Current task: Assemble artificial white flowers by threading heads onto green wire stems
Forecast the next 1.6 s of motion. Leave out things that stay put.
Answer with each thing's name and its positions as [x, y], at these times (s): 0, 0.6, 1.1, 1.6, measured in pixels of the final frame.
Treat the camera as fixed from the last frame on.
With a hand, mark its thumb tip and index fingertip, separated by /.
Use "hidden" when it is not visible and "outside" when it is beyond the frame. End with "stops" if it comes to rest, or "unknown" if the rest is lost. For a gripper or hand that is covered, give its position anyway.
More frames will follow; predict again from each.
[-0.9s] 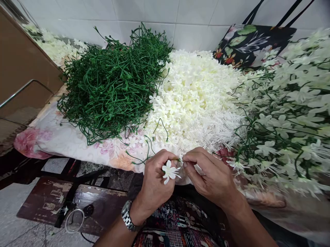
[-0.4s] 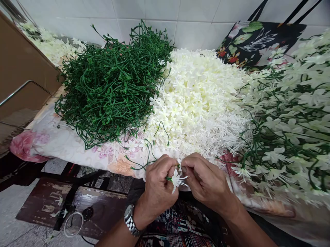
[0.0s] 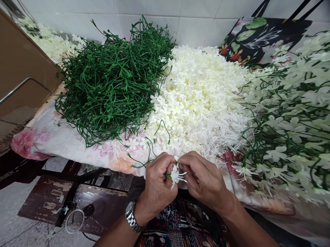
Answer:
white flower sprig with green stem: [175, 174] [175, 173] [174, 171] [162, 168]
left hand: [169, 171]/[176, 174] [180, 168]/[185, 174] [176, 165]/[180, 172] [172, 162]/[174, 168]
right hand: [185, 164]/[179, 169] [192, 168]/[190, 171] [189, 165]/[185, 171] [188, 168]/[185, 169]

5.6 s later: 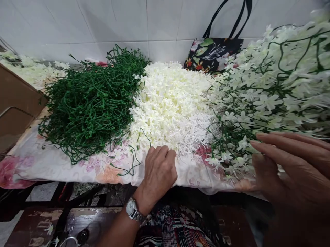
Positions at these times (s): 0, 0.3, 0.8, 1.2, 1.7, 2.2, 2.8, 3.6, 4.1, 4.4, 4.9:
green wire stem: [142, 132] [142, 132] [142, 132] [142, 132] [142, 132] [142, 132] [142, 132] [133, 145] [153, 163] [155, 165] [157, 164]
white flower head: hidden hidden hidden [154, 170] [160, 175] [157, 171] [171, 167] [172, 159] [158, 163] [158, 165] [159, 163]
left hand: [168, 155]/[172, 164] [162, 159]/[169, 167] [149, 162]/[147, 164] [154, 166]/[150, 167] [159, 173]/[160, 173] [156, 171]/[155, 173] [139, 153]/[153, 150] [131, 132]/[140, 135] [154, 161]/[155, 164] [153, 163]/[157, 169] [154, 164]/[159, 169]
right hand: [258, 153]/[250, 151] [217, 163]/[209, 159] [176, 156]/[174, 163] [167, 170]/[161, 177] [168, 173]/[164, 181] [163, 177]/[159, 168] [178, 166]/[175, 170] [178, 158]/[175, 162] [166, 162]/[163, 169] [167, 164]/[163, 171] [164, 161]/[163, 168]

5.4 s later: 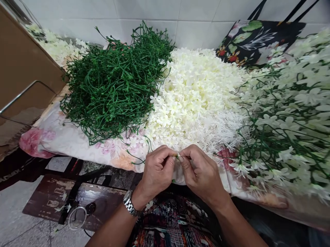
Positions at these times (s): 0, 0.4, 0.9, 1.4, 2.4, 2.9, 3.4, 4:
left hand: [171, 156]/[178, 162] [173, 154]/[173, 156] [174, 158]/[174, 160] [172, 158]/[176, 163] [172, 159]/[177, 166] stops
right hand: [183, 156]/[180, 160] [185, 159]/[184, 148] [189, 160]/[186, 161] [187, 162]/[181, 163] [187, 161]/[179, 164] [185, 158]/[177, 162] [182, 163]/[179, 158] [184, 160]/[180, 165]

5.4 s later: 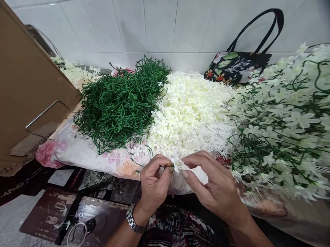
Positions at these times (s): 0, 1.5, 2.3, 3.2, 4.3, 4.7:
green wire stem: [171, 166] hidden [155, 166] [162, 160] [164, 166] [162, 164]
white flower head: [178, 166] [155, 181] [139, 170] [152, 162] [153, 167] [154, 164]
left hand: [171, 166]/[174, 170] [177, 183]/[174, 187] [156, 164]/[158, 168] [161, 161]/[164, 159] [175, 165]/[177, 170] [177, 169]/[172, 170]
right hand: [186, 169]/[183, 164] [175, 191]/[163, 184] [169, 153]/[166, 156] [191, 159]/[188, 156] [179, 168]/[181, 170] [181, 171]/[178, 172]

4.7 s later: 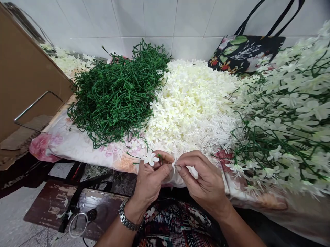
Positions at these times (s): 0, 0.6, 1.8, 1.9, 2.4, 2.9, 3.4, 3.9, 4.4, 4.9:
green wire stem: [160, 158] [165, 162] [174, 169] [174, 170] [174, 170] [172, 166] [171, 164] [169, 165] [170, 164] [173, 165]
white flower head: [151, 158] [152, 164] [167, 176] [168, 176] [171, 177] [162, 168] [161, 167] [162, 169] [164, 169] [158, 165]
left hand: [176, 164]/[171, 164] [169, 162]/[177, 164] [171, 169]/[179, 175] [171, 168]/[178, 177] [169, 170]/[177, 174] [171, 168]/[176, 172] [170, 166]/[175, 168] [167, 166]/[173, 170] [166, 166]/[172, 172] [172, 166]/[175, 173]
right hand: [181, 165]/[177, 167] [183, 164]/[179, 165] [184, 166]/[182, 171] [183, 166]/[181, 171] [181, 166]/[179, 170] [181, 167]/[179, 162] [180, 164]/[177, 166] [177, 162]/[172, 165] [176, 161]/[170, 165] [184, 166]/[181, 168]

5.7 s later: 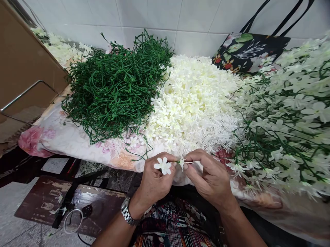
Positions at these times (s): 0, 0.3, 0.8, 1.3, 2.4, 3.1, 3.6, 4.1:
white flower head: [163, 165] [162, 165] [165, 165] [163, 162] [167, 158] outside hidden hidden
white flower head: [182, 162] [182, 163] [182, 164] [183, 164] [182, 155] [321, 150] hidden hidden
left hand: [174, 162]/[179, 166] [173, 163]/[178, 166] [174, 164]/[178, 170] [178, 163]/[179, 169] [192, 161]/[182, 163] [211, 186]/[213, 160] [137, 151]/[144, 149] [141, 153]/[145, 158]
right hand: [188, 162]/[186, 164] [189, 163]/[187, 165] [189, 165]/[185, 166] [188, 164]/[185, 168] [189, 171]/[190, 153] [292, 178]/[281, 166] unknown

